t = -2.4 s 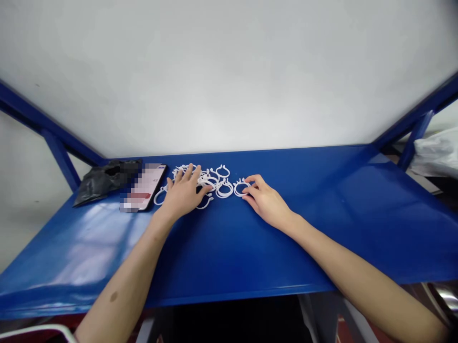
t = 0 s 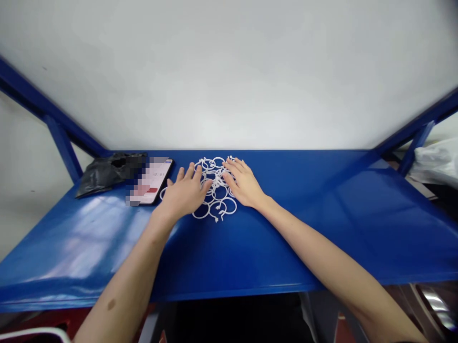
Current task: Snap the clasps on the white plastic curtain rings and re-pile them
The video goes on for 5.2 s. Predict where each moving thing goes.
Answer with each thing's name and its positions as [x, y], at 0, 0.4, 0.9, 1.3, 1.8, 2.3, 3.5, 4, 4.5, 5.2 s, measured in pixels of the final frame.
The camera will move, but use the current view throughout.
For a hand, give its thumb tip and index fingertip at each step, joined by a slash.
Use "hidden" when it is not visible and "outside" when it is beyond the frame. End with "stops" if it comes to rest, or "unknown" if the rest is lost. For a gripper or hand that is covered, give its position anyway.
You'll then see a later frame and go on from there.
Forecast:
pile of white curtain rings: [210, 187] [213, 182] [217, 185] [220, 184] [216, 181] stops
white plastic curtain ring: hidden hidden [237, 188] [239, 190] [237, 191] [239, 192] [252, 186] [287, 186] stops
white plastic curtain ring: hidden hidden hidden hidden hidden hidden hidden hidden [259, 198] [255, 208]
left hand: [210, 180]/[201, 166] [224, 182]/[212, 167] [221, 183]/[216, 167] [220, 186]/[225, 170] [223, 186]/[227, 180] [233, 182]/[236, 182] [236, 187]/[240, 184] [241, 205]/[238, 207] [254, 207]/[259, 202] [249, 203]/[254, 208]
right hand: [223, 174]/[221, 164] [224, 174]/[222, 168] [241, 195]/[236, 185] [244, 197]/[242, 196] [241, 200]/[237, 199] [245, 197]/[237, 199] [258, 184]/[252, 183] [291, 176]/[289, 176] [261, 195]/[262, 193] [260, 208]/[257, 214]

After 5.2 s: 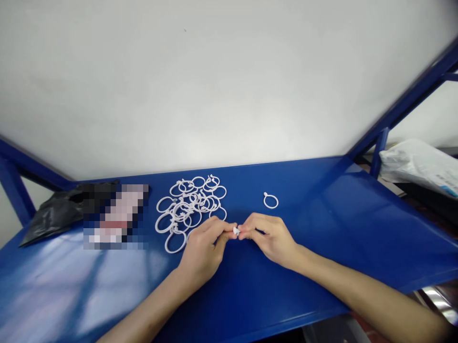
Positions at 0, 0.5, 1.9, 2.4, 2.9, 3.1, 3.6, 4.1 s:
white plastic curtain ring: [237, 232] [264, 202] stops
white plastic curtain ring: hidden hidden [240, 234] [243, 229] [239, 234] [241, 228] [274, 201] [274, 201]
left hand: [230, 226]/[236, 232] [220, 218]/[221, 221] [234, 230]/[234, 214] [232, 223]/[232, 221] [232, 227]/[239, 231] [234, 224]/[238, 223] [212, 188]/[210, 190] [243, 234]/[248, 237]
right hand: [242, 231]/[239, 238] [265, 196]/[264, 195] [238, 227]/[238, 228] [244, 219]/[241, 217] [244, 231]/[238, 237] [244, 227]/[236, 229] [267, 190]/[263, 186] [244, 220]/[240, 218]

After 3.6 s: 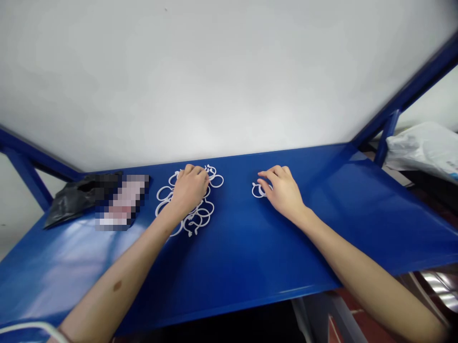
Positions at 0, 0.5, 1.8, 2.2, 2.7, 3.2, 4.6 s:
white plastic curtain ring: hidden [234, 207] [247, 194] [258, 191] hidden hidden hidden
white plastic curtain ring: [216, 180] [216, 180] [216, 180] [217, 178] [231, 197] [233, 206] [260, 183]
left hand: [208, 178]/[207, 179] [234, 221]/[238, 223] [228, 206]/[228, 199] [222, 189]/[222, 184] [225, 204]/[227, 202] [225, 204]/[226, 200] [215, 174]/[215, 178]
right hand: [261, 179]/[258, 175] [235, 208]/[231, 206] [250, 187]/[246, 187] [260, 178]/[260, 181] [252, 182]/[250, 180] [238, 207]/[233, 198] [259, 175]/[259, 175]

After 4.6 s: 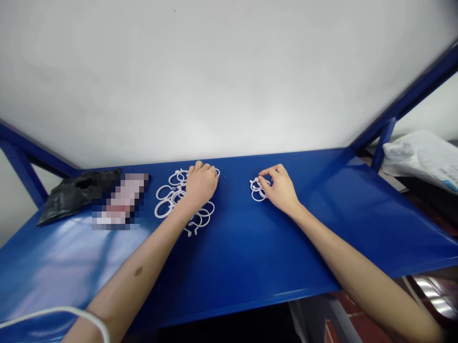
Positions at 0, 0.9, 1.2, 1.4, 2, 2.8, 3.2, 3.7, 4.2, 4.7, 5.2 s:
white plastic curtain ring: [213, 172] [234, 212] [231, 217] [231, 217] [250, 187] hidden hidden hidden hidden hidden hidden
white plastic curtain ring: hidden hidden hidden hidden hidden [232, 201] [234, 213] [233, 217] [256, 191] hidden hidden
white plastic curtain ring: hidden hidden hidden hidden hidden hidden hidden hidden hidden [210, 194] [229, 207]
left hand: [217, 175]/[215, 179] [229, 209]/[232, 204] [227, 212]/[235, 213] [230, 213]/[237, 209] [200, 197]/[204, 196] [232, 215]/[235, 214] [229, 209]/[230, 212] [225, 211]/[229, 218] [216, 202]/[211, 192] [214, 201]/[212, 204] [235, 218]/[233, 218]
right hand: [260, 177]/[259, 177] [238, 209]/[237, 209] [240, 216]/[237, 221] [239, 216]/[235, 220] [254, 179]/[255, 180] [236, 202]/[234, 196] [238, 209]/[239, 206] [237, 216]/[235, 218] [254, 194]/[253, 195] [247, 201]/[245, 200] [235, 210]/[231, 209]

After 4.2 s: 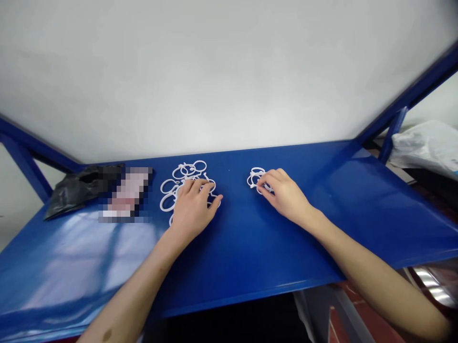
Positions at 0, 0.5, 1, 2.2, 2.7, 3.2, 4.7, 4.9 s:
white plastic curtain ring: hidden [215, 187] [234, 200] [245, 208] [235, 210] [262, 181] hidden hidden
white plastic curtain ring: hidden hidden hidden [212, 195] [212, 195] [213, 196] [241, 205] [239, 210]
left hand: [220, 195]/[215, 185] [218, 195]/[216, 197] [241, 210]/[238, 211] [237, 206]/[237, 202] [232, 205]/[231, 204] [227, 201]/[222, 192] [234, 204]/[238, 203] [232, 207]/[240, 211]
right hand: [259, 187]/[258, 188] [252, 193]/[250, 193] [240, 203]/[237, 201] [247, 200]/[243, 200] [242, 211]/[241, 214] [267, 176]/[266, 176] [245, 205]/[245, 206] [245, 209]/[244, 214]

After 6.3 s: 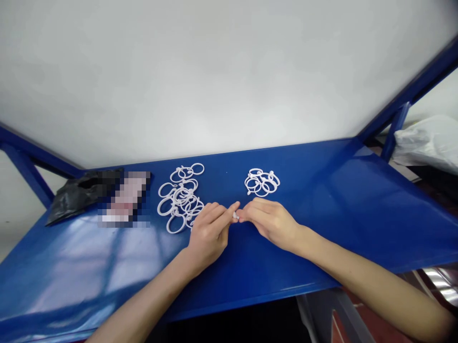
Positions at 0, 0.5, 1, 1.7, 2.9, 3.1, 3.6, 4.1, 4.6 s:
white plastic curtain ring: [235, 217] [273, 165] [270, 173] hidden hidden hidden hidden hidden hidden
white plastic curtain ring: hidden hidden hidden [233, 199] [234, 215] [234, 218] [236, 209] [236, 213] [251, 173]
left hand: [229, 214]/[246, 200] [200, 190]/[201, 181] [194, 188]/[197, 189] [228, 210]/[237, 210] [229, 211]/[226, 221] [229, 212]/[227, 224] [229, 210]/[232, 211] [231, 209]/[235, 211] [200, 184]/[198, 175]
right hand: [247, 216]/[238, 223] [274, 168]/[272, 169] [274, 166]/[271, 172] [241, 206]/[232, 191] [240, 216]/[238, 218] [240, 218]/[237, 222] [242, 208]/[236, 209] [244, 213]/[239, 216] [253, 172]/[252, 174]

